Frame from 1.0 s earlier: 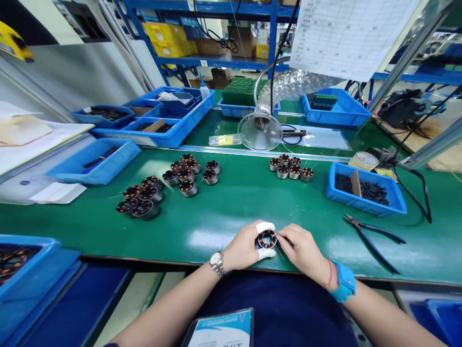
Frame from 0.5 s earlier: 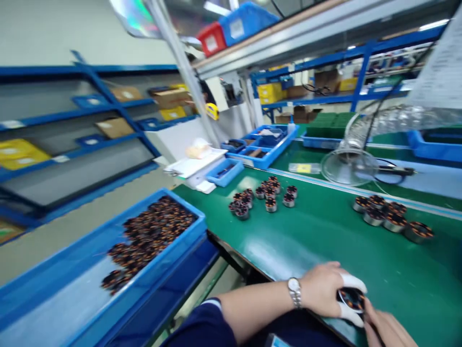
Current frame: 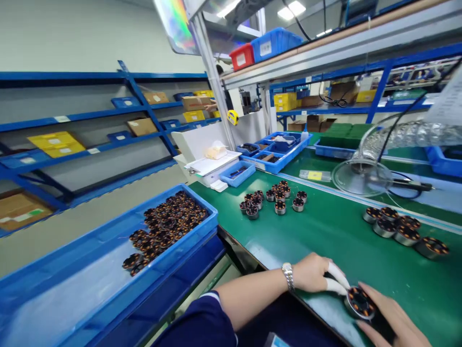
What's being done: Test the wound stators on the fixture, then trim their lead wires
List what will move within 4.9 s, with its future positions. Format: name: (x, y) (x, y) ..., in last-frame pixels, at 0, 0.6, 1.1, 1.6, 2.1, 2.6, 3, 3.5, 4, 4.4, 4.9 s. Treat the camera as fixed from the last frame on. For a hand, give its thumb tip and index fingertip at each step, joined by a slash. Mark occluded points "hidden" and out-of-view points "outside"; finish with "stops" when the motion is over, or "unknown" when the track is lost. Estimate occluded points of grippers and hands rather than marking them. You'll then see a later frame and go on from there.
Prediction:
copper-wound stator: (359, 307) (358, 304) (363, 308) (363, 309) (364, 310) (364, 311) (366, 315) (372, 319) (371, 314) (372, 312) (374, 318)
left hand: (346, 296)/(349, 287) (347, 273)/(344, 272) (354, 306)/(350, 301) (346, 273)/(338, 275) (344, 273)/(339, 271) (338, 267)/(333, 265) (358, 312)/(356, 314) (352, 307)/(344, 277) (378, 330)/(376, 300) (384, 328)/(381, 295) (401, 312)/(391, 306)

